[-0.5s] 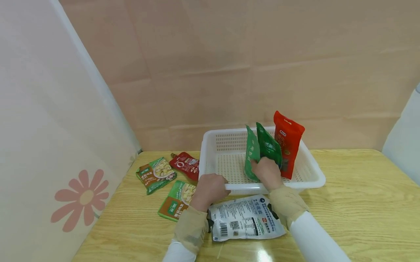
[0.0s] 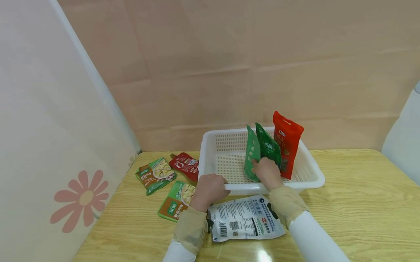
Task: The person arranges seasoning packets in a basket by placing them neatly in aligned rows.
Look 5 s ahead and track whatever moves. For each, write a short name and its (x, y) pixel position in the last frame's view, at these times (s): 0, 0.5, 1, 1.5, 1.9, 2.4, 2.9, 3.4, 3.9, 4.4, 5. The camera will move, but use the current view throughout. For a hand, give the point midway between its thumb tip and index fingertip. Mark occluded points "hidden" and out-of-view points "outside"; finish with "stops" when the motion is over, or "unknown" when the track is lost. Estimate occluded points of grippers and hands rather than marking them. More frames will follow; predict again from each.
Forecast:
light green seasoning pouch: (252, 154) (252, 154) (251, 153) (251, 156) (253, 158) (264, 159) stops
left hand: (228, 193) (228, 193) (227, 192) (227, 194) (228, 194) (228, 195) (228, 195) (227, 194) (239, 190) (234, 206) (235, 220)
right hand: (258, 169) (259, 169) (258, 168) (257, 170) (259, 174) (276, 189) (292, 192) stops

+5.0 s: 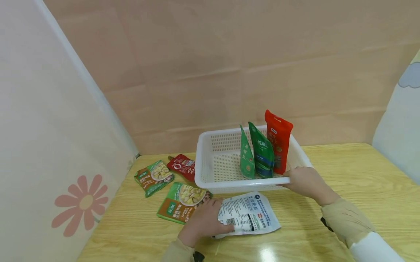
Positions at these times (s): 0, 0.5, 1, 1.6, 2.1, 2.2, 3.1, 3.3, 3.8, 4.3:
white salt pouch: (245, 215) (246, 220) (246, 222) (251, 224) (264, 211) (262, 208) (255, 200) (255, 200) (254, 199) (246, 193)
left hand: (232, 217) (234, 226) (234, 229) (240, 232) (252, 224) (252, 220) (250, 212) (250, 211) (249, 211) (244, 205)
right hand: (286, 186) (287, 187) (286, 187) (286, 188) (287, 187) (289, 187) (279, 181) (281, 182) (285, 175) (271, 179)

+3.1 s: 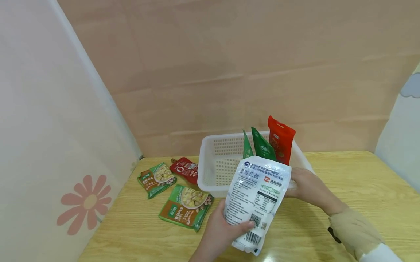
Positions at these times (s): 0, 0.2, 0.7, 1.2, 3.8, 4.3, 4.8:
white salt pouch: (257, 203) (256, 203) (255, 202) (248, 196) (230, 195) stops
left hand: (251, 215) (251, 215) (250, 214) (245, 208) (235, 199) stops
right hand: (280, 186) (283, 186) (286, 180) (273, 183) (254, 212) (279, 178) (287, 191)

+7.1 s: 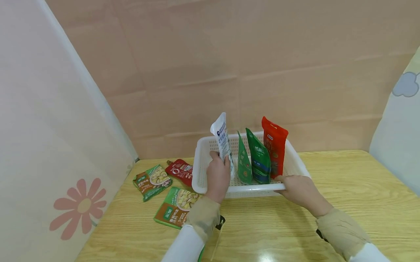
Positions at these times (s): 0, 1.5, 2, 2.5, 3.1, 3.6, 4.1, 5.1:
white salt pouch: (224, 148) (228, 155) (230, 155) stops
left hand: (227, 155) (229, 160) (231, 162) (233, 165) (233, 167) (234, 173) stops

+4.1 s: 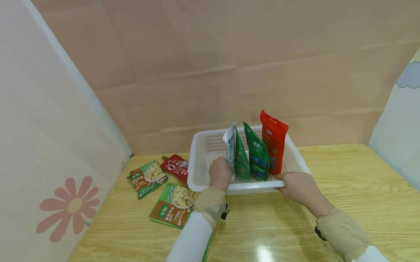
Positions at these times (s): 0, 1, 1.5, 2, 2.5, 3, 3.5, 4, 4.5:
left hand: (230, 169) (231, 171) (235, 163) (234, 163) (234, 163) (235, 163) (235, 157) (190, 143) (172, 168)

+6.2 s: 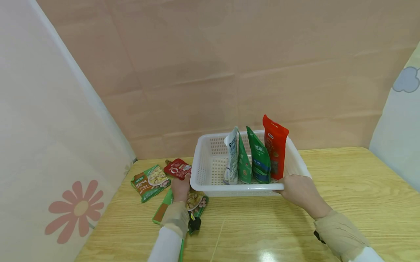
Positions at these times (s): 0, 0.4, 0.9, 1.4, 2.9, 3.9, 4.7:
dark red spouted sauce pouch: (180, 170) (181, 170) (181, 170) (177, 165) (194, 151) (238, 166) (237, 169)
left hand: (189, 178) (190, 177) (188, 177) (180, 171) (192, 162) (232, 178) (233, 181)
right hand: (284, 195) (284, 195) (285, 195) (283, 195) (283, 195) (280, 193) (283, 174)

